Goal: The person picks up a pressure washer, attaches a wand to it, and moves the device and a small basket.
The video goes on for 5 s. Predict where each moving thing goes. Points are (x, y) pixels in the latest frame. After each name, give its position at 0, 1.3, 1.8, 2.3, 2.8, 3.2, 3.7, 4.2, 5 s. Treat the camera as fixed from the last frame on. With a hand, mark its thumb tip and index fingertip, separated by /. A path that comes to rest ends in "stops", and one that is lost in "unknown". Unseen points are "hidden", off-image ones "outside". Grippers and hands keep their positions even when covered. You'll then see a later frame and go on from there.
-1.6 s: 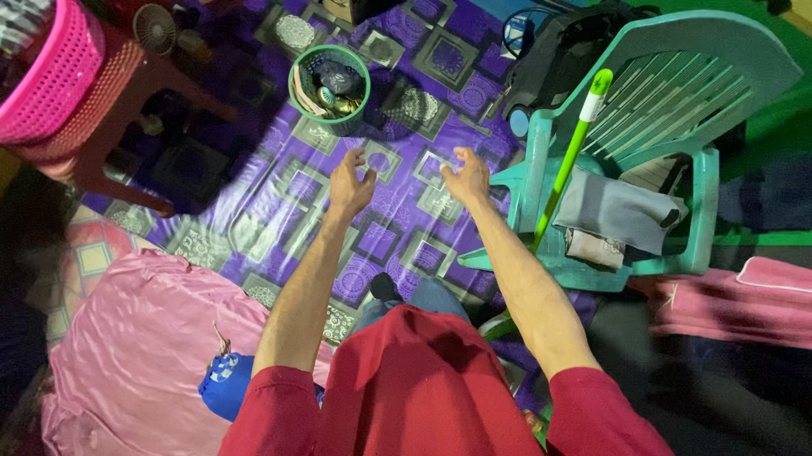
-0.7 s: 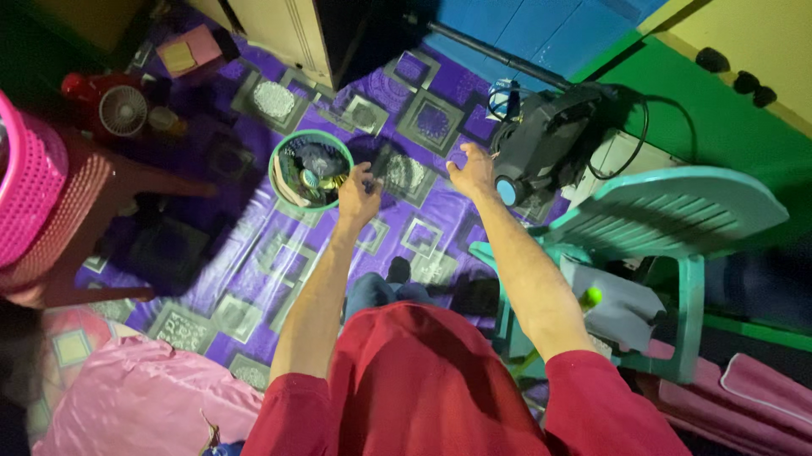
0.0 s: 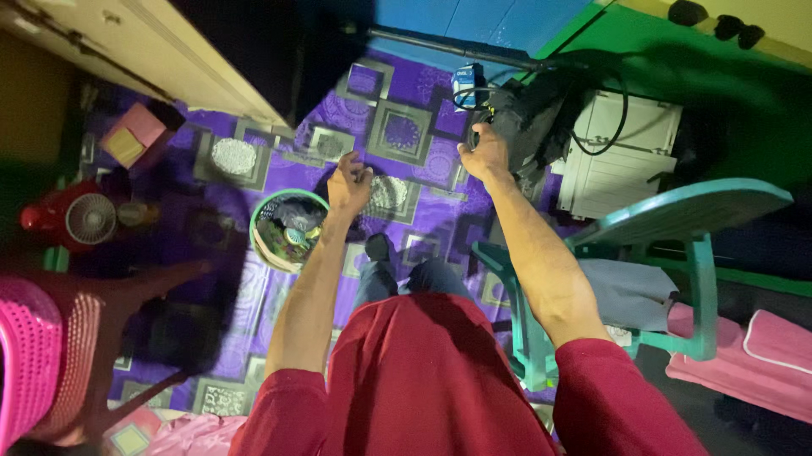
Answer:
black pressure washer: (529, 127) (529, 127) (529, 127) (522, 124) (510, 113) (513, 106) (517, 103) (522, 109) (456, 134)
black spray wand with trigger handle: (482, 53) (482, 53) (482, 53) (482, 53) (482, 53) (482, 53) (463, 35) (469, 59) (429, 78)
left hand: (368, 172)/(354, 152) (438, 104)/(425, 87) (440, 89)/(431, 80) (433, 90)/(424, 76) (406, 119)/(400, 109) (442, 114)/(439, 108) (517, 80)/(502, 66) (548, 111)/(541, 85) (468, 151)/(463, 131)
right hand: (459, 144)/(476, 126) (524, 125)/(524, 99) (523, 107)/(513, 94) (527, 102)/(524, 89) (514, 86)/(510, 79) (519, 78)/(514, 69) (539, 35)/(548, 17) (567, 73)/(581, 54) (512, 112)/(519, 93)

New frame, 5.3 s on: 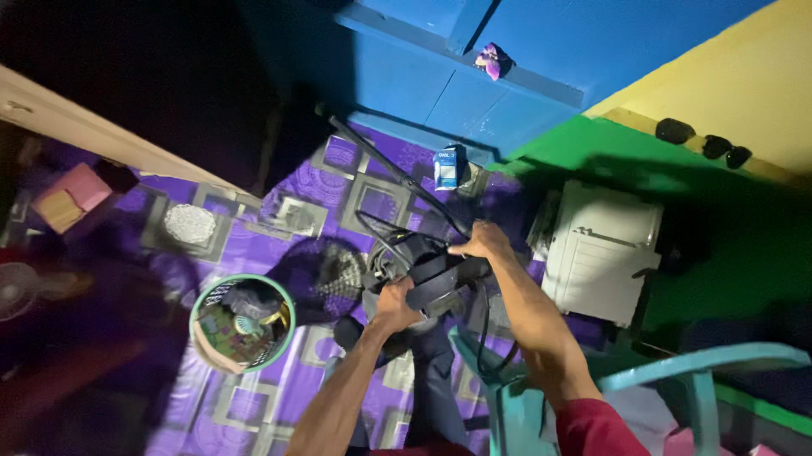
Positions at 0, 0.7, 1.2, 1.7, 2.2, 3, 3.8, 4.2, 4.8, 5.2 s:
black pressure washer: (416, 276) (394, 331) (392, 384) (354, 450) outside outside outside outside outside outside
black spray wand with trigger handle: (406, 180) (406, 246) (417, 307) (380, 401) (346, 446) (331, 449) (326, 442) outside outside outside
left hand: (423, 312)/(412, 288) (402, 398)/(389, 373) outside/(379, 446) outside outside outside outside outside outside outside
right hand: (454, 252)/(479, 222) (442, 290)/(452, 282) (445, 336)/(459, 325) (420, 419)/(426, 421) outside outside outside outside outside outside

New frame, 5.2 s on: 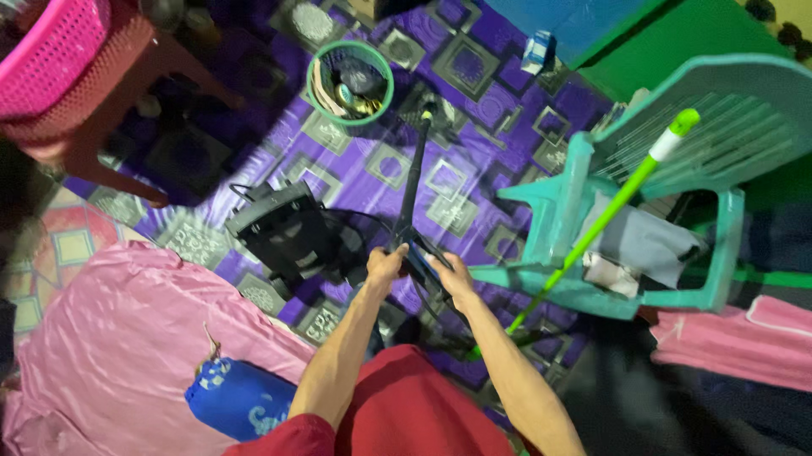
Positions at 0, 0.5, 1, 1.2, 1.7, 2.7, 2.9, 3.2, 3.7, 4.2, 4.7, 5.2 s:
black spray wand with trigger handle: (411, 196) (448, 264) (460, 320) (455, 335) (441, 310) (425, 291) (423, 309) (406, 291) (366, 237) (356, 218) (385, 271) (368, 250)
left hand: (406, 248)/(399, 257) (463, 310)/(433, 302) (490, 365)/(478, 368) (487, 382)/(482, 389) (463, 344)/(461, 349) (455, 328)/(456, 333) (460, 354)/(461, 356) (446, 336)/(446, 340) (407, 273)/(411, 276) (392, 242)/(397, 250) (439, 312)/(442, 316) (414, 295)/(419, 299)
right hand: (429, 259)/(434, 262) (446, 330)/(455, 309) (485, 418)/(491, 376) (491, 453)/(494, 404) (464, 406)/(473, 363) (459, 386)/(461, 347) (463, 414)/(464, 379) (452, 389)/(452, 348) (417, 318)/(413, 287) (399, 290)/(397, 260) (440, 367)/(439, 322) (419, 341)/(418, 302)

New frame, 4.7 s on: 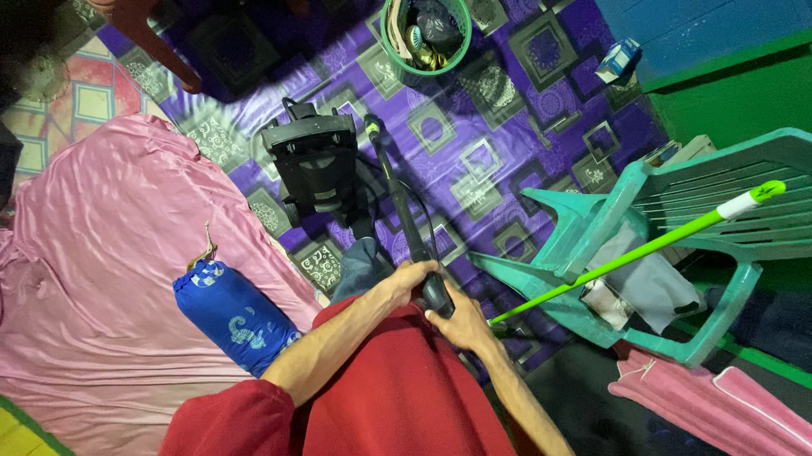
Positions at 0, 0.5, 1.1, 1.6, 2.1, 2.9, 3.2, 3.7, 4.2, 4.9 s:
black spray wand with trigger handle: (402, 209) (392, 186) (384, 157) (389, 171) (363, 133) (357, 129) (374, 141) (373, 111) (353, 111) (340, 110)
left hand: (439, 265)/(440, 271) (419, 243)/(422, 249) (403, 199)/(404, 206) (410, 206)/(410, 213) (379, 155)/(386, 163) (365, 142)/(368, 152) (379, 158)/(382, 168) (376, 133)/(379, 145) (357, 159)/(340, 153) (331, 175)/(309, 156)
right hand: (426, 313)/(439, 272) (413, 284)/(424, 249) (400, 246)/(410, 207) (400, 253)/(411, 217) (375, 210)/(389, 166) (364, 195)/(375, 148) (368, 207)/(384, 163) (365, 178)/(383, 139) (338, 190)/(352, 157) (347, 185)/(353, 159)

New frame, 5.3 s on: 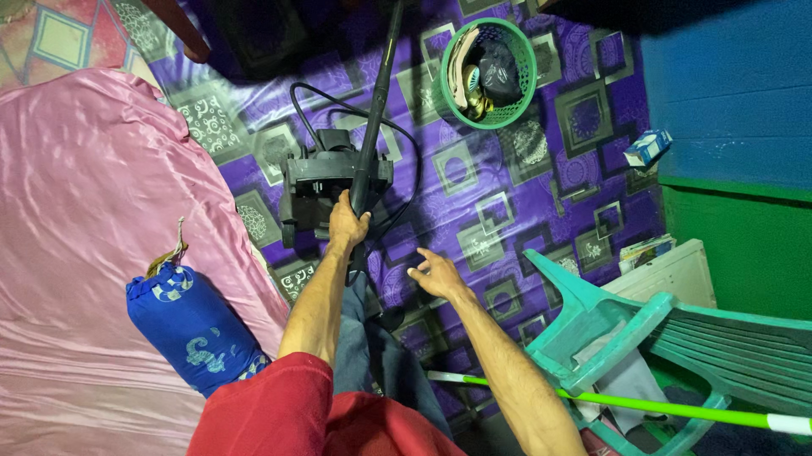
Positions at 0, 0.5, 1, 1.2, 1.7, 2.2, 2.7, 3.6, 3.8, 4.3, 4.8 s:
black spray wand with trigger handle: (373, 129) (369, 127) (361, 112) (362, 104) (355, 96) stops
small green basket with items: (488, 73) (488, 73) (488, 73) (488, 73) (488, 73) (488, 73) (488, 73) (495, 60) (492, 61) (502, 69) (565, 92)
left hand: (369, 215)/(346, 188) (363, 222)/(341, 202) (383, 199)/(368, 180) (411, 185)/(396, 167) (493, 146)/(480, 128) (524, 106)/(509, 90) (511, 61)/(495, 48) (467, 66)/(446, 50) (468, 63)/(446, 50) (473, 66)/(450, 59) (530, 85)/(520, 81)
right hand: (410, 272)/(420, 247) (424, 280)/(434, 260) (448, 261)/(455, 246) (469, 247)/(475, 235) (558, 198)/(562, 189) (567, 148)/(568, 140) (573, 88)/(575, 82) (530, 72)/(553, 62) (525, 72)/(548, 64) (539, 70)/(545, 74) (599, 98)/(603, 103)

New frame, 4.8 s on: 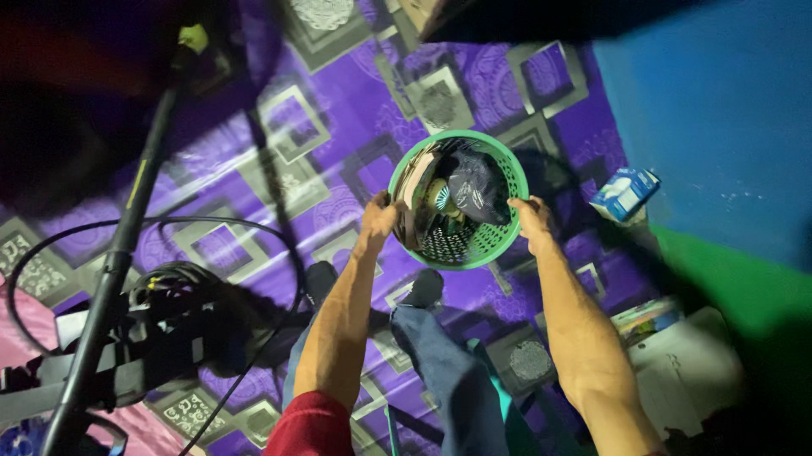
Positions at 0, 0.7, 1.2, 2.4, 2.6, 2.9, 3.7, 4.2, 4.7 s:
black spray wand with trigger handle: (121, 260) (121, 260) (121, 260) (121, 260) (121, 260) (121, 260) (218, 285) (228, 291) (267, 358)
small green basket with items: (458, 200) (480, 234) stops
left hand: (402, 205)/(395, 193) (425, 230)/(408, 200) (394, 291)/(377, 259) outside outside outside outside outside outside
right hand: (510, 202)/(524, 197) (490, 229)/(516, 210) (467, 299)/(493, 277) outside/(388, 442) outside outside outside outside outside

